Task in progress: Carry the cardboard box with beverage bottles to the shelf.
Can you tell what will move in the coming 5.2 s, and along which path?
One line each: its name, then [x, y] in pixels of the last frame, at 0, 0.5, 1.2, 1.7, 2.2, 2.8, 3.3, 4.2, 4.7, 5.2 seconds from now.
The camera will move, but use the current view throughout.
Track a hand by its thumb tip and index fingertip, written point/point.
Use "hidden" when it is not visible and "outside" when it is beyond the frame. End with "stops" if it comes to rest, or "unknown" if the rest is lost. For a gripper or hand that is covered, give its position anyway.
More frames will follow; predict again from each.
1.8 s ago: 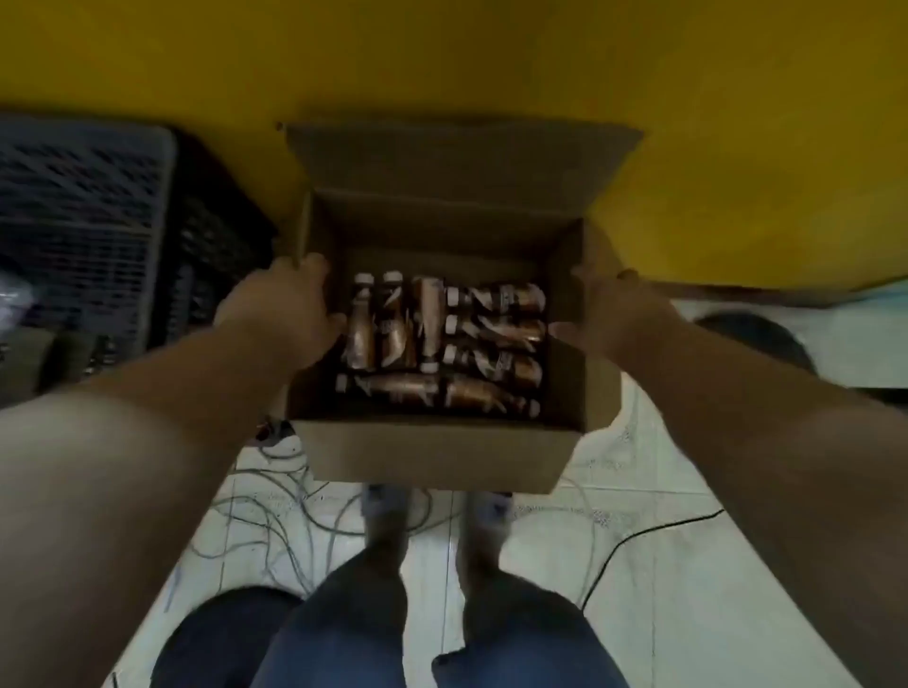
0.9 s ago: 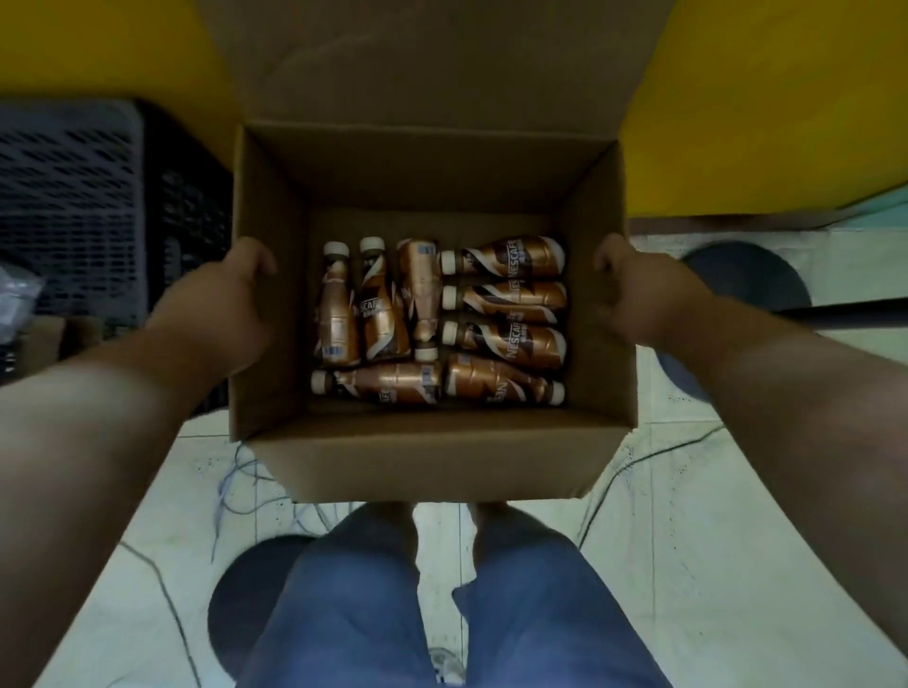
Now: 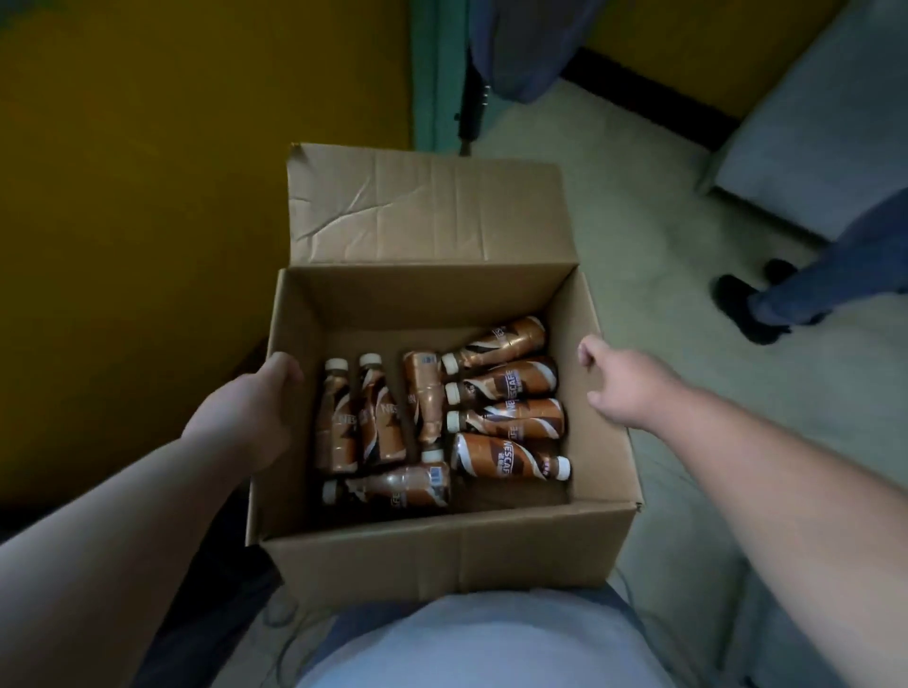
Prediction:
open cardboard box: [443, 397] [735, 396] outside outside outside outside outside outside outside outside
brown Nescafe bottle: [393, 488] [669, 425] outside outside outside outside outside outside outside outside
brown Nescafe bottle: [506, 458] [782, 474] outside outside outside outside outside outside outside outside
brown Nescafe bottle: [379, 416] [683, 377] outside outside outside outside outside outside outside outside
brown Nescafe bottle: [424, 400] [720, 386] outside outside outside outside outside outside outside outside
brown Nescafe bottle: [336, 421] [738, 338] outside outside outside outside outside outside outside outside
brown Nescafe bottle: [512, 420] [748, 461] outside outside outside outside outside outside outside outside
brown Nescafe bottle: [499, 345] [833, 387] outside outside outside outside outside outside outside outside
brown Nescafe bottle: [506, 382] [859, 411] outside outside outside outside outside outside outside outside
left hand: [278, 423]/[298, 373] [611, 318]/[646, 297] outside outside outside outside outside outside outside outside
right hand: [594, 393]/[593, 366] [892, 492]/[907, 466] outside outside outside outside outside outside outside outside

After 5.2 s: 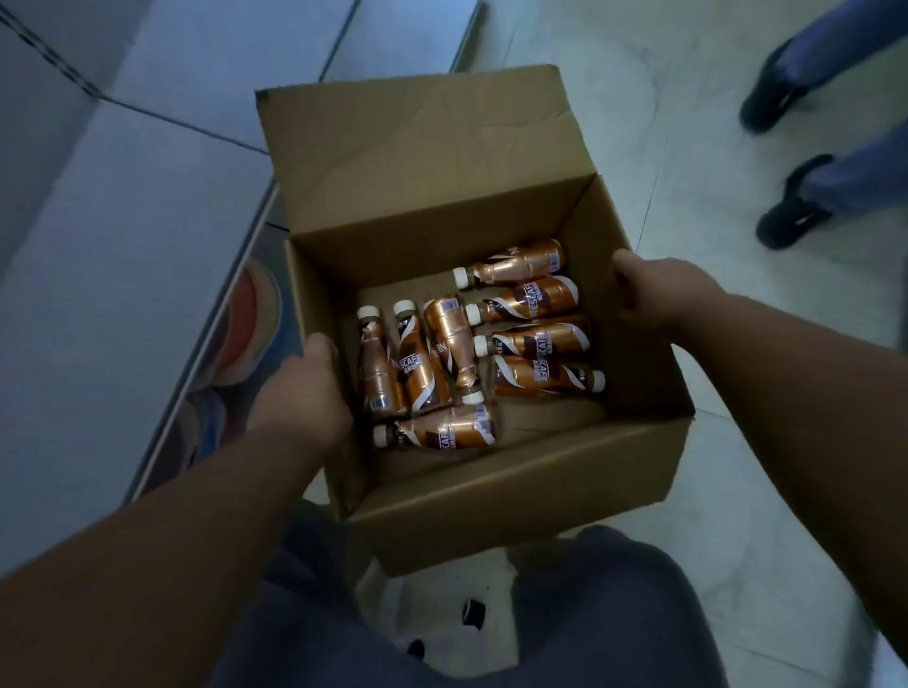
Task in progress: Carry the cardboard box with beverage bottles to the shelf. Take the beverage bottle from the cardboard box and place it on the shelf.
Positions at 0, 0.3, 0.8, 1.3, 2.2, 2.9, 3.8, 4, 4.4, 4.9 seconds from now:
open cardboard box: [475, 333] [490, 380] [475, 384] stops
brown Nescafe bottle: [441, 430] [456, 437] [440, 430] [448, 434] [436, 413] [46, 385] outside outside outside outside
brown Nescafe bottle: [543, 376] [529, 414] [498, 432] [500, 423] [491, 418] [48, 464] outside outside stops
brown Nescafe bottle: [420, 360] [448, 396] [436, 400] [429, 394] stops
brown Nescafe bottle: [453, 345] [471, 381] [460, 389] stops
brown Nescafe bottle: [379, 367] [418, 387] [415, 380] [410, 356] stops
brown Nescafe bottle: [538, 339] [529, 386] [506, 407] stops
brown Nescafe bottle: [514, 265] [513, 346] [497, 376] stops
brown Nescafe bottle: [529, 301] [526, 358] [509, 384] stops
left hand: [332, 394]/[334, 350] [390, 405]/[395, 375] [391, 405]/[392, 382] [434, 428]/[432, 413] [432, 439]/[443, 404] outside outside outside outside [377, 413]/[377, 392]
right hand: [622, 312]/[619, 274] [589, 374]/[589, 347] [556, 405]/[562, 382] [512, 435]/[520, 423] [491, 423]/[499, 401] [38, 410]/[11, 373] outside outside outside [401, 394]/[399, 350]

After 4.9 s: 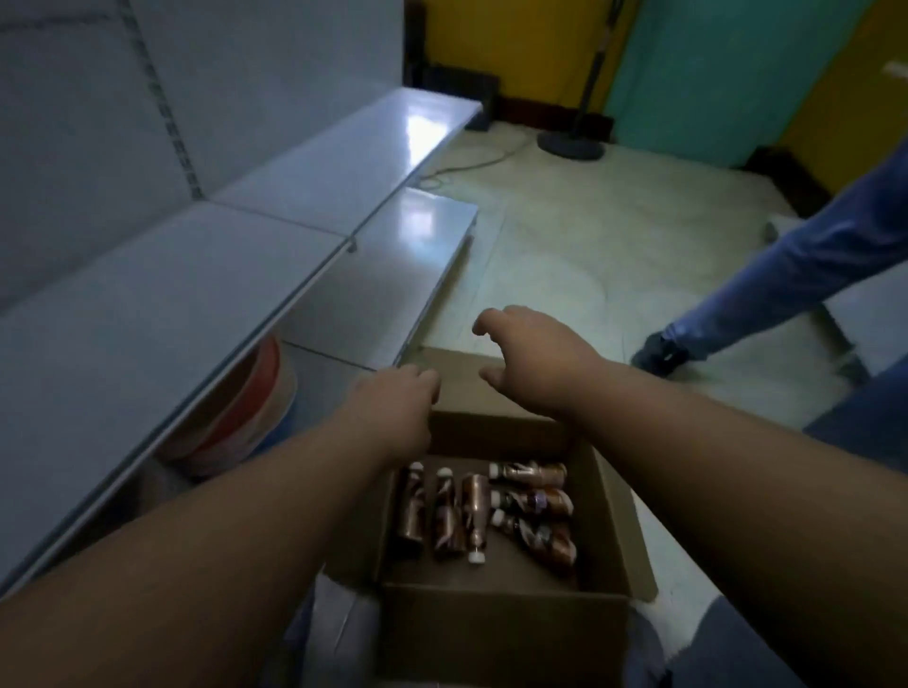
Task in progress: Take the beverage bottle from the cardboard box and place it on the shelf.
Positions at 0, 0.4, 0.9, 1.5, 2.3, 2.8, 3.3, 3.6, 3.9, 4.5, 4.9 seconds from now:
brown Nescafe bottle: [445, 514] [445, 514] [448, 524] [449, 495] outside outside outside outside stops
brown Nescafe bottle: [475, 514] [475, 514] [477, 510] [479, 467] [45, 217] outside outside outside stops
left hand: [433, 428]/[436, 401] [447, 502]/[448, 482] [460, 487]/[456, 471] [452, 484]/[454, 465] outside outside outside outside [212, 281]/[227, 242] [454, 472]/[461, 457] [456, 503]/[450, 500]
right hand: [478, 370]/[475, 326] [491, 469]/[483, 447] [463, 543]/[461, 537] [496, 468]/[495, 451] outside outside outside outside [157, 142]/[145, 77] [492, 408]/[485, 386] [505, 499]/[499, 490]

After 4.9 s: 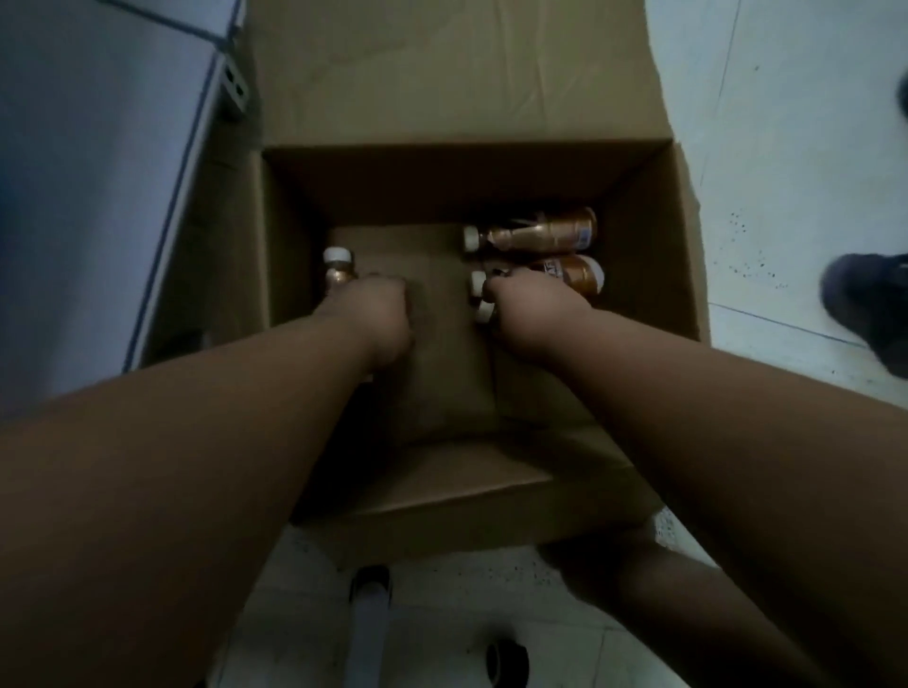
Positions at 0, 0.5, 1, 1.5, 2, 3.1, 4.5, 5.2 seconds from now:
brown Nescafe bottle: [339, 277] [358, 364] [369, 386] hidden hidden hidden hidden hidden
brown Nescafe bottle: [491, 312] [453, 299] [460, 297] hidden hidden hidden hidden hidden
brown Nescafe bottle: [556, 275] [556, 275] [556, 275] [556, 275] [556, 275] [556, 275] [556, 275] [587, 276]
left hand: [410, 322]/[401, 313] [376, 264]/[369, 231] [379, 340]/[371, 313] unknown
right hand: [497, 318]/[485, 294] [464, 309]/[451, 296] [450, 254]/[441, 225] unknown

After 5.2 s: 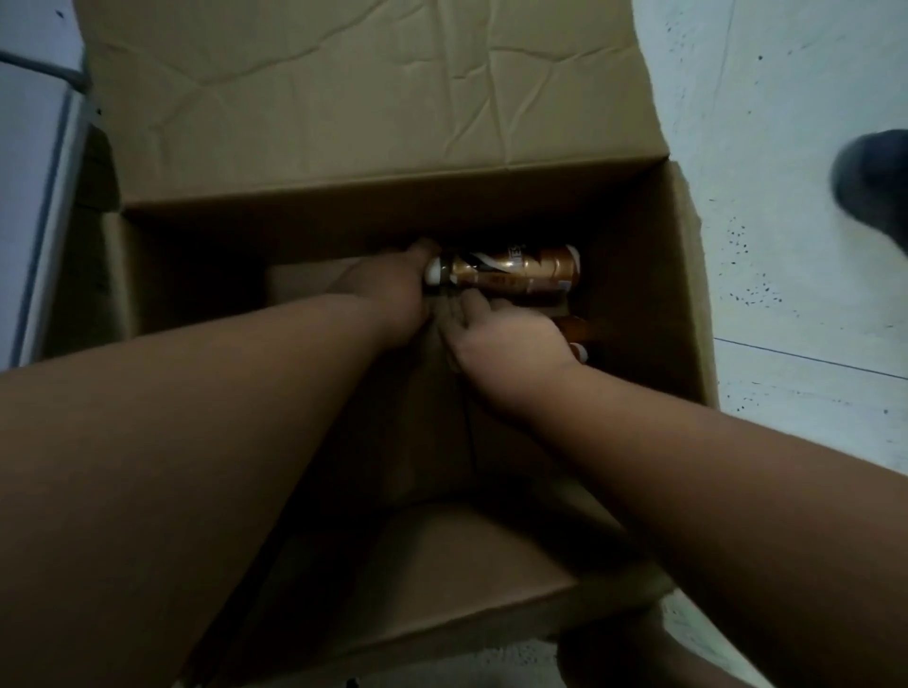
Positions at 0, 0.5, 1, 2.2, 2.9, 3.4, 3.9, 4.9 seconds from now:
brown Nescafe bottle: [508, 270] [479, 289] hidden hidden hidden hidden hidden hidden
left hand: [438, 297]/[436, 252] [456, 287]/[440, 262] unknown
right hand: [468, 351]/[441, 305] [534, 270]/[541, 258] unknown

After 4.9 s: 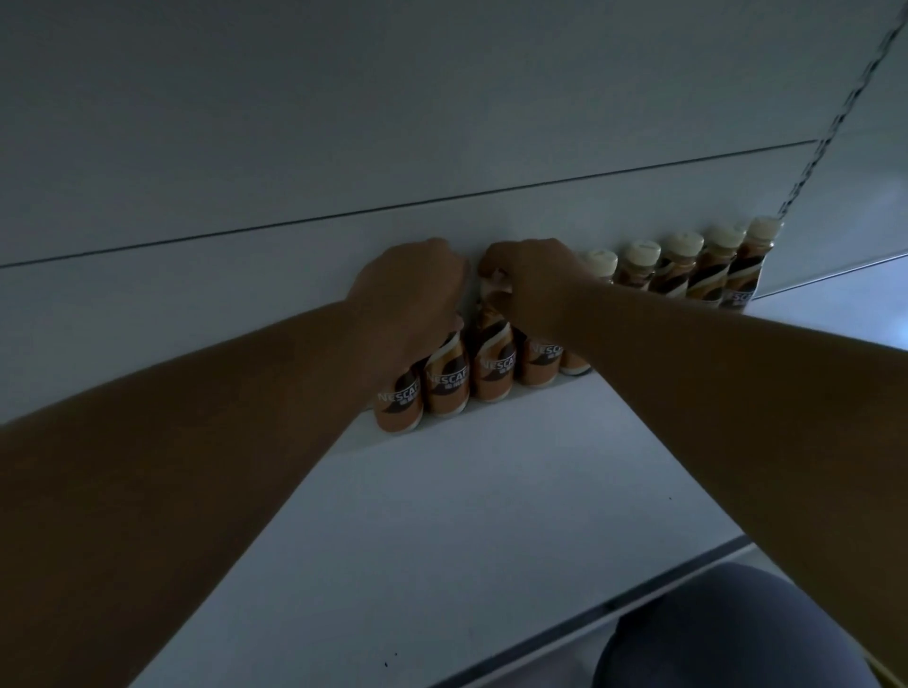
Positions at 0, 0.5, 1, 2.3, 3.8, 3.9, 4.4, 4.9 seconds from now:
brown Nescafe bottle: [539, 357] [539, 357] [539, 344] [542, 340] [574, 355] stops
brown Nescafe bottle: [579, 348] [579, 348] [580, 327] [577, 331] [590, 340] stops
brown Nescafe bottle: [636, 270] [636, 270] [636, 270] [636, 270] [648, 316] [644, 317] [637, 317] [636, 319]
brown Nescafe bottle: [675, 268] [675, 268] [675, 268] [675, 268] [686, 303] [682, 304] [678, 308] [671, 307]
left hand: [464, 311]/[451, 279] [474, 311]/[459, 282] [559, 282]/[556, 267] [558, 276]/[544, 268] [665, 255]/[671, 231] [665, 255]/[670, 234] [662, 252]/[651, 243] [656, 245]/[649, 236]
right hand: [492, 285]/[482, 268] [516, 294]/[499, 249] [629, 289]/[601, 240] [590, 265]/[579, 250] [693, 264]/[678, 214] [686, 254]/[676, 227] [684, 253]/[680, 234] [672, 250]/[668, 229]

